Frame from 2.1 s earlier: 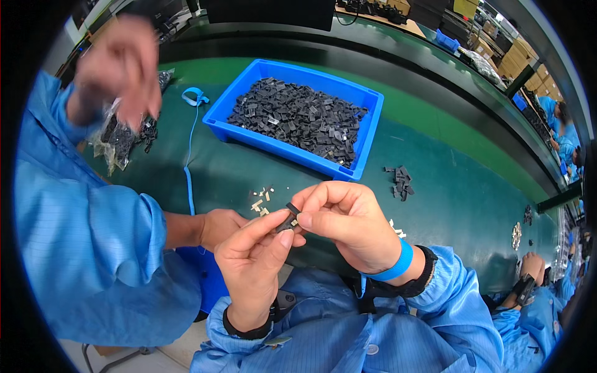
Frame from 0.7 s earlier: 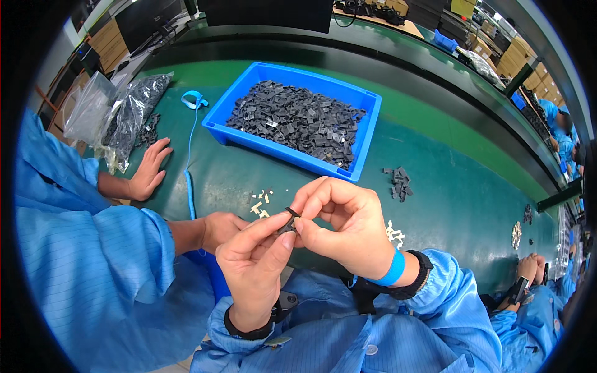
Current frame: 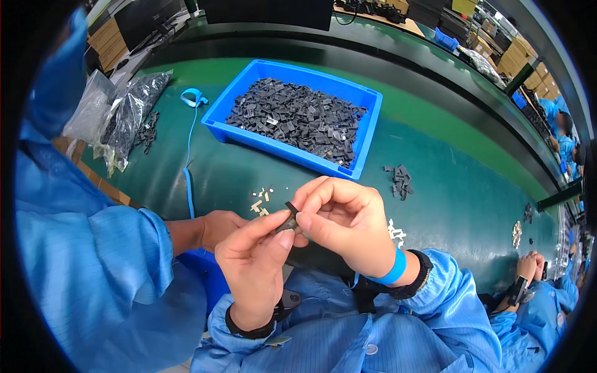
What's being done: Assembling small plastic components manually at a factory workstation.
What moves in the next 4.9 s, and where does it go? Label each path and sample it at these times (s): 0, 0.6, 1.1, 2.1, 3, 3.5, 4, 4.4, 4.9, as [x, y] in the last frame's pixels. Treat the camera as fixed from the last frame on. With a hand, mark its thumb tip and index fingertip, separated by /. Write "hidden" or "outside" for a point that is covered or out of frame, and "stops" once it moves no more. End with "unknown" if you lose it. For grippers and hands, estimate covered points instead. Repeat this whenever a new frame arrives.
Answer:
small black plastic housing: [286, 225] [288, 224] [289, 224] [284, 215] [266, 201] [264, 204] [259, 200] [257, 200] [257, 209]
flex cable with black adhesive strip: [292, 209] [293, 210] [293, 212] [285, 203] [264, 189] [259, 193] [263, 189] [260, 191] [263, 198]
left hand: [290, 237]/[281, 210] [289, 238]/[282, 208] [290, 237]/[285, 210] [277, 223]/[275, 203] [257, 203]/[258, 190] [250, 209]/[253, 194] [248, 215]/[249, 194] [241, 218]/[242, 199] [249, 222]/[249, 204]
right hand: [300, 226]/[306, 219] [304, 221]/[307, 217] [302, 225]/[306, 221] [295, 217]/[298, 214] [278, 192]/[275, 194] [272, 195]/[269, 195] [278, 187]/[272, 187] [263, 212]/[272, 178] [264, 210]/[263, 167]

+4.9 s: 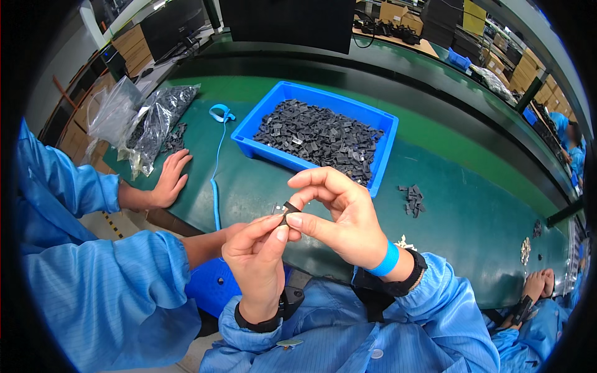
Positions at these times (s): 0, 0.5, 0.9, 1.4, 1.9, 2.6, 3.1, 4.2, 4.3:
small black plastic housing: [285, 218] [287, 221] [290, 226] [300, 229] [305, 237] [301, 216] [288, 214] [278, 180] [275, 180]
flex cable with black adhesive strip: [291, 209] [289, 213] [290, 223] [300, 226] [300, 220] [300, 212] [289, 210] [278, 178] [274, 177]
left hand: [276, 230]/[277, 214] [278, 230]/[279, 213] [283, 236]/[284, 218] [290, 243]/[288, 219] [307, 246]/[300, 214] [286, 227]/[294, 209] [274, 225]/[279, 207] [270, 190]/[271, 177] [267, 189]/[266, 174]
right hand: [292, 219]/[293, 182] [298, 219]/[299, 181] [305, 218]/[294, 196] [314, 219]/[302, 223] [308, 234]/[313, 235] [304, 208]/[301, 221] [329, 193]/[320, 210] [401, 211]/[406, 214] [408, 211]/[414, 213]

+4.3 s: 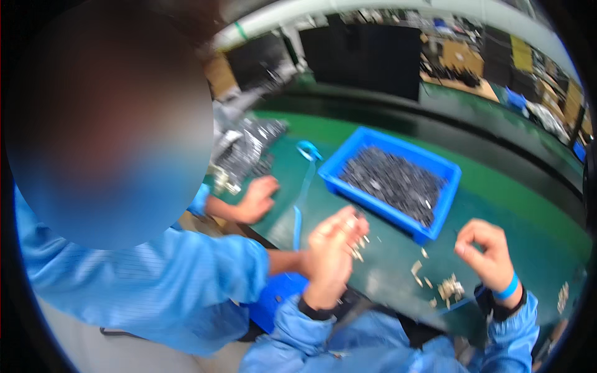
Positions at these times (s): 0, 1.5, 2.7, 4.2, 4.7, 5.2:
small black plastic housing: [358, 215] [399, 215] [409, 177] hidden hidden hidden
flex cable with black adhesive strip: [358, 214] [400, 213] [410, 176] hidden hidden hidden
flex cable with black adhesive strip: hidden hidden hidden [377, 227] [396, 248] [420, 279]
left hand: [352, 222]/[352, 210] [392, 224]/[391, 213] [406, 180]/[402, 172] [374, 227]/[372, 227] [400, 258]/[409, 259] [411, 283]/[417, 286]
right hand: [459, 248]/[464, 251] [406, 211]/[399, 199] [469, 243]/[469, 238] [421, 255]/[422, 250] [423, 270]/[422, 263] [432, 285]/[431, 274]

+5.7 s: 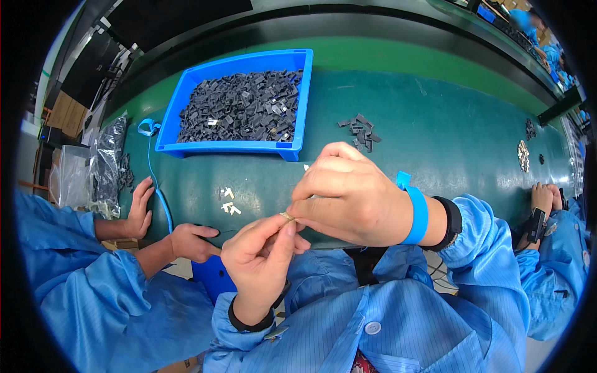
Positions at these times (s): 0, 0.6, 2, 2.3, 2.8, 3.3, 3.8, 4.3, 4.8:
flex cable with black adhesive strip: [287, 216] [289, 214] [287, 204] [284, 203] [294, 208] [313, 211] [382, 95] [389, 94] [306, 172]
small black plastic housing: hidden hidden hidden hidden hidden hidden [350, 122] [360, 117] [310, 188]
left hand: [293, 227]/[295, 216] [288, 221]/[299, 218] [281, 215]/[284, 203] [268, 211]/[277, 200] [290, 222]/[291, 217] [301, 225]/[315, 222] [342, 146]/[341, 127] [350, 127]/[353, 119] [297, 194]/[321, 168]
right hand: [311, 221]/[306, 211] [353, 181]/[356, 176] [300, 210]/[298, 203] [319, 191]/[314, 192] [331, 187]/[330, 185] [325, 214]/[326, 214] [392, 97]/[388, 100] [396, 102]/[390, 99] [323, 203]/[324, 161]

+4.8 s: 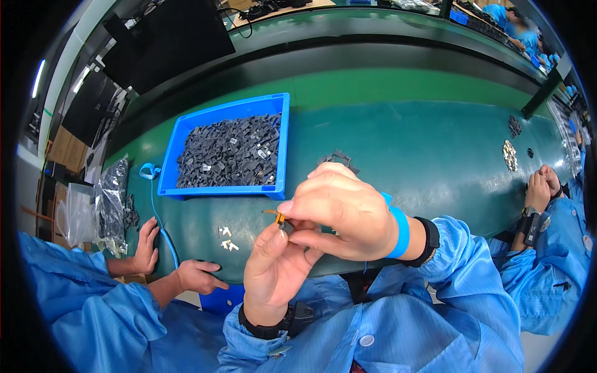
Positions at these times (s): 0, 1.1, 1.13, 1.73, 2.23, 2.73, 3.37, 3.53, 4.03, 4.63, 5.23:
flex cable with black adhesive strip: [278, 216] [221, 232] [220, 231] [222, 226] [223, 226] [223, 226] [221, 225] [218, 222] [213, 222] [209, 220] [207, 223]
small black plastic housing: [286, 228] [220, 246] [220, 246] [224, 239] [225, 238] [224, 238] [223, 238] [221, 237] [215, 232] [213, 230] [210, 235]
left hand: [276, 233]/[295, 210] [222, 259]/[208, 244] [222, 259]/[208, 244] [223, 252]/[213, 234] [225, 253]/[214, 235] unknown
right hand: [298, 239]/[288, 208] [229, 238]/[228, 235] [229, 238]/[228, 236] [230, 229]/[230, 232] [232, 231]/[234, 233] [231, 231]/[233, 230] [229, 231]/[235, 227] [226, 230]/[231, 225] [221, 230]/[225, 225] [215, 223]/[216, 222] [215, 234]/[219, 225]

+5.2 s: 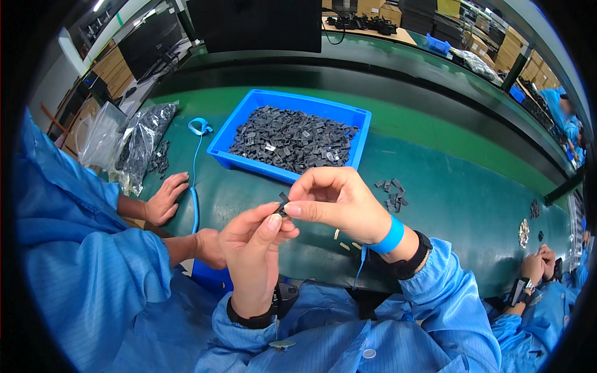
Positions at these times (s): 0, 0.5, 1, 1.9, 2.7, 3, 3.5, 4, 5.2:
flex cable with black adhesive strip: [284, 199] [287, 205] [296, 223] [297, 196] [282, 164] hidden hidden hidden hidden
small black plastic housing: [282, 211] [288, 213] [297, 227] [297, 200] [282, 167] hidden hidden hidden hidden
flex cable with cream backing: hidden hidden hidden hidden hidden hidden [262, 214] [266, 213] [256, 204]
left hand: [271, 219]/[274, 202] [273, 221]/[278, 201] [295, 232]/[288, 202] [286, 215]/[295, 200] [275, 179]/[269, 163] [237, 157]/[225, 141] [260, 222]/[258, 207] [265, 216]/[264, 207] [255, 204]/[254, 195]
right hand: [290, 212]/[294, 205] [304, 198]/[294, 207] [299, 217]/[302, 223] [302, 201]/[301, 205] [363, 161]/[354, 171] [441, 184]/[435, 192] [429, 232]/[433, 230] [411, 239]/[414, 238] [381, 249]/[383, 245]

